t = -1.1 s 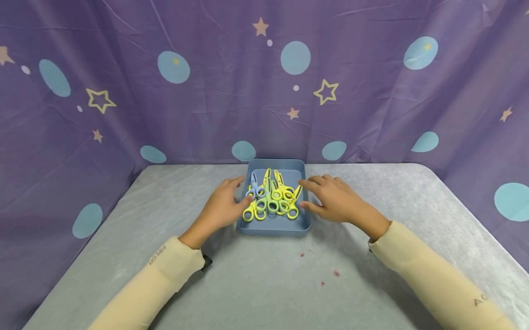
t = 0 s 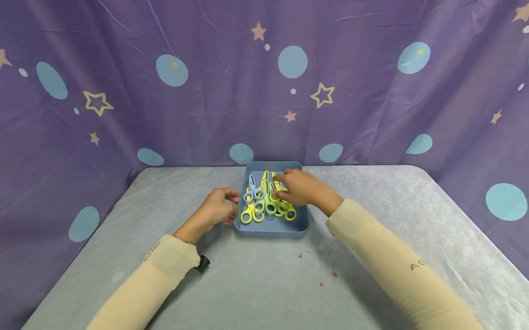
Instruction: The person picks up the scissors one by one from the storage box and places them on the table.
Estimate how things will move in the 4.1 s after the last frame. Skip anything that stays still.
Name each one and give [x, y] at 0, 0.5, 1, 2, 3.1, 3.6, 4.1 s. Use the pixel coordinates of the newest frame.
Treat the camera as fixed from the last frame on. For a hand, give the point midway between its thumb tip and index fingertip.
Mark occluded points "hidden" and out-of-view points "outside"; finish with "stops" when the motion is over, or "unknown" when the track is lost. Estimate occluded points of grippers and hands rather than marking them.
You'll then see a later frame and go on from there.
yellow safety scissors: [278, 187] [278, 187] [275, 184] [275, 180] [292, 168] [313, 162] [324, 162]
right hand: [266, 188] [264, 193] [264, 199] [261, 195] [278, 184] [297, 177] [309, 179]

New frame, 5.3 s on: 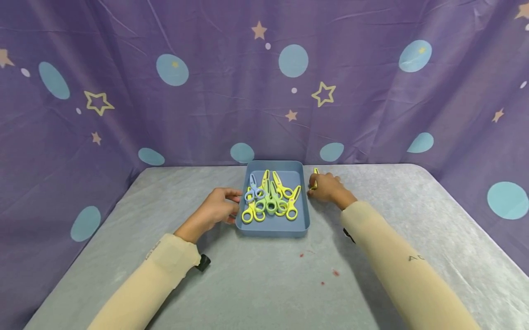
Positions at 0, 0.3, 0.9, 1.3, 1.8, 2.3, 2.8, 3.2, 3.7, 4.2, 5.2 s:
green safety scissors: [274, 198] [274, 198] [274, 198] [274, 198] [274, 198] [271, 193] [271, 195] [272, 193] [272, 193] [273, 190] [296, 173]
right hand: [304, 190] [303, 189] [294, 176] [273, 182] [258, 197] [257, 208] [258, 207] [260, 207] [263, 212] [263, 211] [282, 192]

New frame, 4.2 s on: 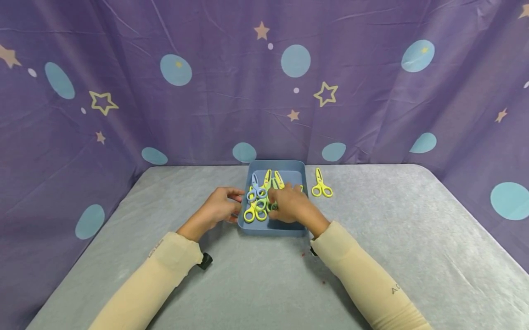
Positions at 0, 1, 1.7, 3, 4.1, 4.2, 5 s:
green safety scissors: [274, 190] [297, 172] [320, 171] [338, 177] [338, 183] [338, 183] hidden
right hand: [265, 210] [284, 191] [309, 185] [328, 189] [328, 192] [328, 192] [314, 184]

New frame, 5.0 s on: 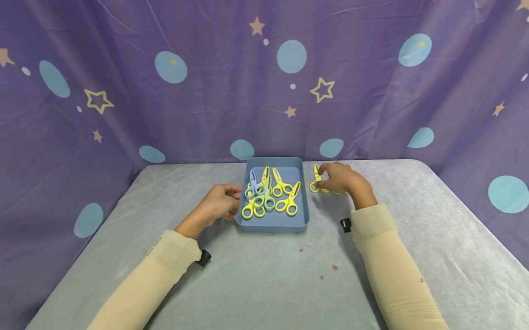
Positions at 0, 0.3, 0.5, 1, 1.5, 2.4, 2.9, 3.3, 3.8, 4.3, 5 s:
yellow safety scissors: [279, 183] [279, 183] [279, 183] [279, 183] [279, 183] [276, 178] [276, 177] [276, 177] [275, 176] [274, 172] [288, 164]
right hand: [311, 181] [301, 181] [294, 179] [274, 182] [265, 188] [268, 193] [267, 192] [268, 193] [266, 194] [265, 192] [276, 184]

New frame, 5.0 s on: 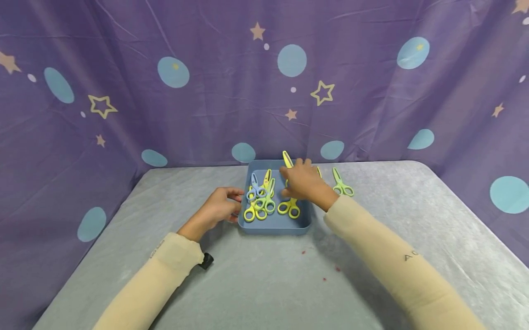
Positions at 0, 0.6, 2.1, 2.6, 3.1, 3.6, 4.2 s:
yellow safety scissors: [289, 166] [320, 159] [360, 171] [358, 180] [358, 182] stops
right hand: [278, 186] [306, 179] [349, 187] [348, 192] [348, 192] [341, 187] [318, 187]

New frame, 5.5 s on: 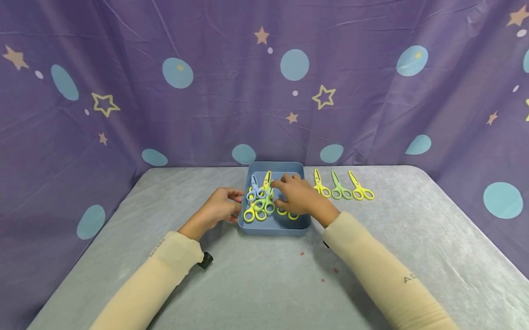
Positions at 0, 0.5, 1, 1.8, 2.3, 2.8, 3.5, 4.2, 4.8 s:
green safety scissors: [268, 200] [268, 200] [265, 198] [267, 194] [268, 190] [269, 188] [271, 181] [272, 178] [283, 171]
right hand: [266, 194] [253, 200] [247, 206] [252, 207] [256, 208] [254, 207] [257, 202] [260, 198] [271, 188]

